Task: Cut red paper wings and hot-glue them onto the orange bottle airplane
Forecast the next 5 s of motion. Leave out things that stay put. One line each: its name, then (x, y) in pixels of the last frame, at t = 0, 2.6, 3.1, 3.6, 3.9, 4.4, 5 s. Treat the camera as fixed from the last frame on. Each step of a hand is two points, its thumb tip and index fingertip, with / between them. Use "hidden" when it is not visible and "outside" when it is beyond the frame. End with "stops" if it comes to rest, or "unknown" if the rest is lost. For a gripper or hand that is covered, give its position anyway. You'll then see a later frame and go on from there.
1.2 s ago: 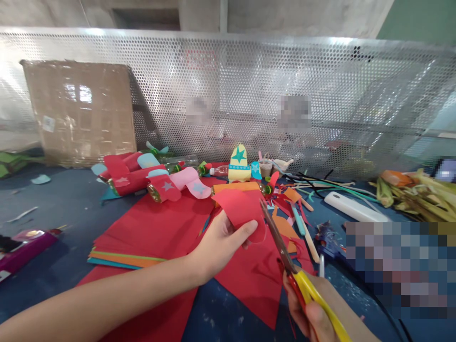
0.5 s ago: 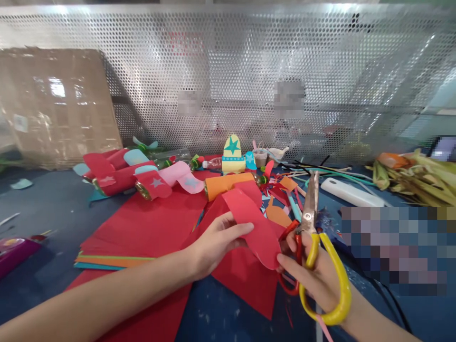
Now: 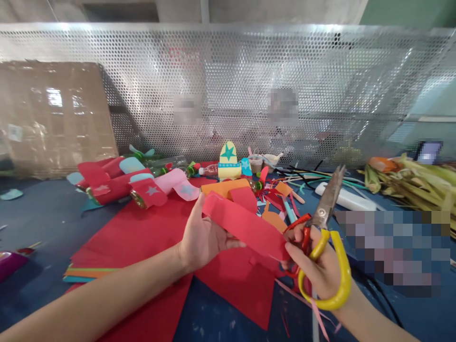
scissors with yellow and red handles: (318, 233) (287, 267) (287, 274) (287, 275) (286, 276) (289, 275) (300, 250)
red paper wing strip: (246, 226) (252, 261) (256, 265) (253, 254) (254, 272) (260, 278) (255, 240)
left hand: (209, 192)/(243, 210) (256, 222)/(258, 226) (258, 228)/(257, 232) (258, 228)/(257, 228) (258, 228)/(260, 225) (257, 228)/(259, 224) (234, 203)/(239, 209)
right hand: (285, 238)/(298, 243) (268, 301)/(258, 270) (262, 319)/(254, 272) unknown

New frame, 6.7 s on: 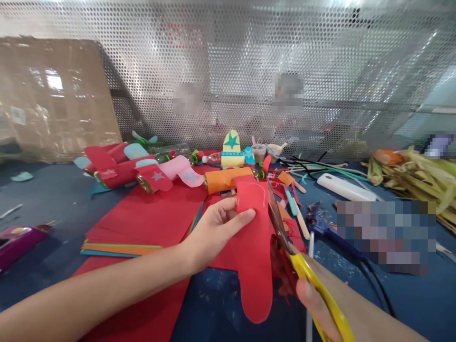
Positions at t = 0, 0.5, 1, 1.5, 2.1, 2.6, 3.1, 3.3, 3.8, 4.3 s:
scissors with yellow and red handles: (291, 254) (288, 264) (289, 265) (289, 264) (288, 263) (288, 263) (287, 261) (287, 260) (287, 261) hidden
red paper wing strip: (254, 249) (240, 264) (236, 266) (237, 265) (243, 265) (245, 265) (261, 266) (263, 266) stops
left hand: (259, 212)/(261, 211) (263, 218)/(261, 220) (265, 218)/(261, 221) (265, 218)/(259, 222) (263, 217)/(262, 218) (261, 216)/(263, 217) (264, 220)/(263, 219) (264, 220)/(263, 219) (264, 221)/(262, 223) (267, 221)/(263, 224)

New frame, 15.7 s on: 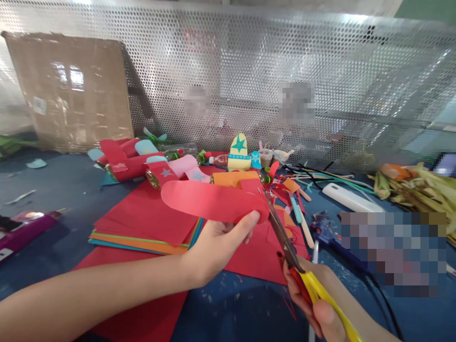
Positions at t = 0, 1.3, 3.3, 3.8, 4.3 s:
red paper wing strip: (214, 201) (230, 191) (234, 194) stops
left hand: (256, 210)/(248, 237) (249, 199)/(246, 217) (258, 213)/(260, 224) (257, 214)/(258, 225) (259, 211)/(260, 220)
right hand: (322, 304)/(283, 288) (316, 302)/(299, 297) unknown

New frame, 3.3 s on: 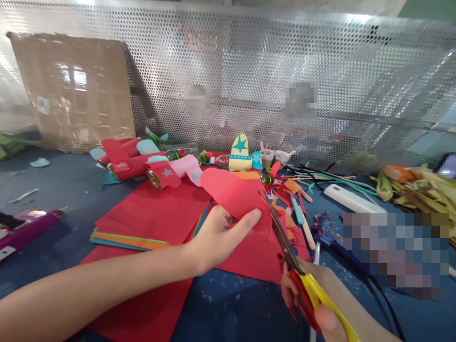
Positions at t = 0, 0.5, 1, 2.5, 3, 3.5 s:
red paper wing strip: (235, 194) (236, 195) (237, 195) (238, 188) (233, 178) (238, 190)
left hand: (259, 214)/(261, 225) (259, 214)/(259, 226) (260, 212)/(261, 221) (263, 209)/(264, 210) stops

